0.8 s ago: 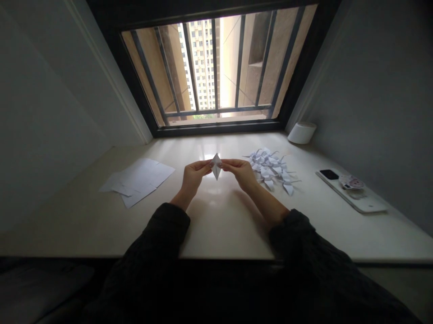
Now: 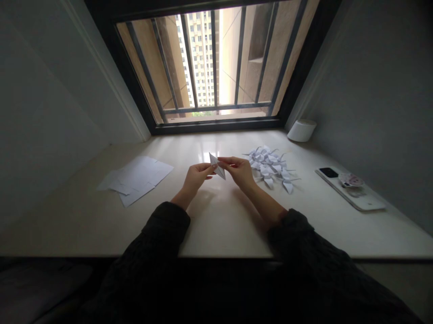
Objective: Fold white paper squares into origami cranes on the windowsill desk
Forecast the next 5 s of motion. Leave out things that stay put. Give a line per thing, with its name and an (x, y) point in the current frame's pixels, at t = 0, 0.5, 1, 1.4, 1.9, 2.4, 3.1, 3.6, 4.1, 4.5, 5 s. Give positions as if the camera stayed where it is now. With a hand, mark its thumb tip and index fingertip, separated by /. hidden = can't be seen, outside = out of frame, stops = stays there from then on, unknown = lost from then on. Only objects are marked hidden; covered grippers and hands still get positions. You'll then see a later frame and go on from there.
left hand: (218, 165)/(218, 167) (216, 163)/(217, 166) (213, 161)/(214, 162) (210, 158)/(210, 156) (205, 158)/(205, 156) (213, 160)/(215, 161) (215, 162)/(216, 162) (214, 163)/(216, 165) (208, 158)/(210, 158) (204, 156)/(206, 156) (210, 160)/(210, 161)
right hand: (219, 163)/(218, 159) (218, 163)/(216, 159) (215, 165)/(215, 163) (214, 168)/(216, 174) (212, 170)/(214, 174) (215, 166)/(215, 172) (215, 166)/(216, 172) (215, 165)/(218, 173) (212, 171)/(216, 177) (212, 170)/(215, 176) (210, 170)/(212, 173)

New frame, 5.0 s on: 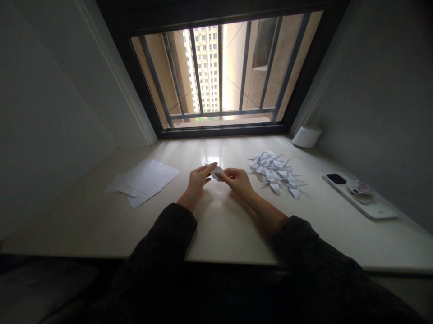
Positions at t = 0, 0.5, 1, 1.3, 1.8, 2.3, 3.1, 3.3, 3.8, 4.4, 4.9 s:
left hand: (216, 164)/(217, 165) (210, 162)/(213, 164) (207, 159)/(213, 165) (203, 157)/(208, 161) (214, 161)/(215, 165) (208, 159)/(210, 160) (211, 161)/(211, 162) (209, 159)/(210, 161) (218, 162)/(220, 164) stops
right hand: (217, 174)/(218, 178) (216, 175)/(218, 178) (216, 177)/(218, 182) (219, 174)/(221, 180) (220, 171)/(221, 176) (221, 171)/(221, 176) (217, 174)/(217, 177) (217, 175)/(217, 175) (226, 169)/(221, 168) stops

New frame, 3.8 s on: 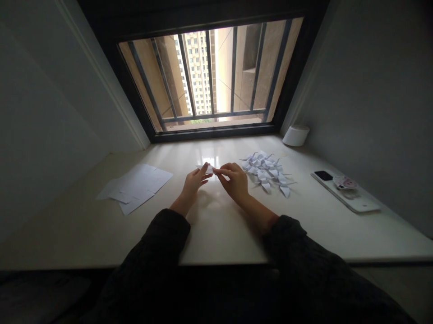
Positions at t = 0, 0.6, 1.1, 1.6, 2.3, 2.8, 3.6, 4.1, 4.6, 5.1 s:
left hand: (208, 165)/(211, 166) (208, 166)/(209, 165) (209, 167)/(209, 165) (206, 166)/(207, 164) (212, 169)/(210, 158) (216, 175)/(212, 160) (217, 178)/(211, 164) (215, 172)/(213, 165) (215, 170)/(214, 167) (204, 163)/(213, 163)
right hand: (217, 172)/(213, 170) (217, 169)/(215, 171) (215, 171)/(215, 171) (212, 177)/(213, 171) (216, 169)/(218, 173) (216, 169)/(218, 174) (221, 164)/(221, 166) (217, 171)/(215, 166) stops

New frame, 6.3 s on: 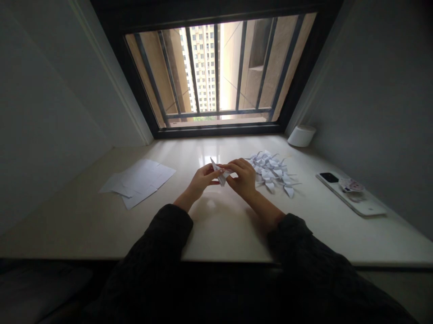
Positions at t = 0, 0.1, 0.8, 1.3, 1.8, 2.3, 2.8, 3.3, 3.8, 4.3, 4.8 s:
partly folded white paper crane: (220, 172) (220, 172) (213, 168) (211, 165) (210, 167) (212, 167) (214, 168) (214, 165) (216, 164) stops
left hand: (224, 170)/(223, 167) (223, 170)/(223, 167) (223, 174)/(220, 161) (217, 170)/(215, 160) (217, 169)/(217, 163) (216, 168)/(215, 159) (216, 169)/(214, 162) (214, 167)/(211, 156) (215, 170)/(214, 157) (218, 172)/(216, 159) (220, 173)/(219, 159)
right hand: (226, 171)/(220, 167) (226, 171)/(221, 168) (226, 168)/(220, 164) (224, 167)/(222, 163) (220, 171)/(219, 164) (223, 168)/(220, 164) (222, 168)/(218, 163) (220, 167)/(219, 158) (218, 171)/(217, 160) stops

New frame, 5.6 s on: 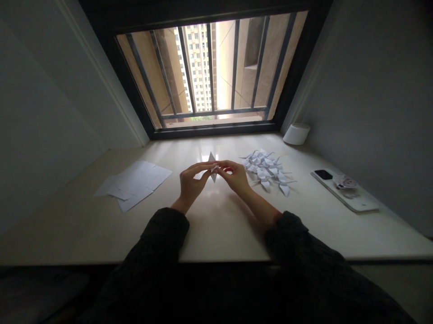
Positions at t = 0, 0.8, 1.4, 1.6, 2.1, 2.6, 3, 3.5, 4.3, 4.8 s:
left hand: (215, 172)/(216, 166) (213, 169)/(206, 154) (213, 168)/(215, 166) (211, 167)/(213, 165) (211, 168)/(214, 165) (211, 166)/(213, 164) (212, 168)/(211, 158) (212, 170)/(211, 162) (214, 170)/(212, 164) (212, 167)/(208, 156)

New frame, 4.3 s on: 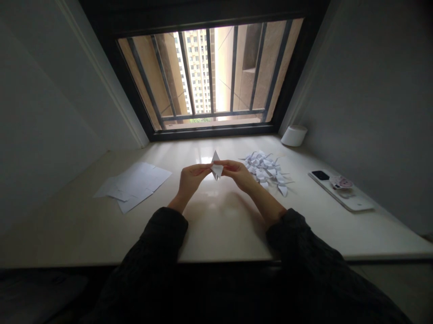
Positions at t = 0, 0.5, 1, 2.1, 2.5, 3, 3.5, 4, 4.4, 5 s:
left hand: (214, 171)/(212, 164) (212, 168)/(207, 157) (213, 168)/(209, 158) (215, 171)/(211, 166) (216, 170)/(214, 168) (215, 170)/(215, 170) (214, 169)/(214, 170) (209, 166)/(210, 168) (211, 167)/(212, 169) (214, 169)/(215, 169)
right hand: (219, 172)/(215, 163) (217, 174)/(211, 165) (216, 173)/(211, 166) (219, 167)/(218, 165) (218, 168)/(218, 164) (217, 168)/(218, 165) (216, 170)/(216, 165) (213, 170)/(213, 166) (214, 171)/(213, 174) (213, 173)/(216, 181)

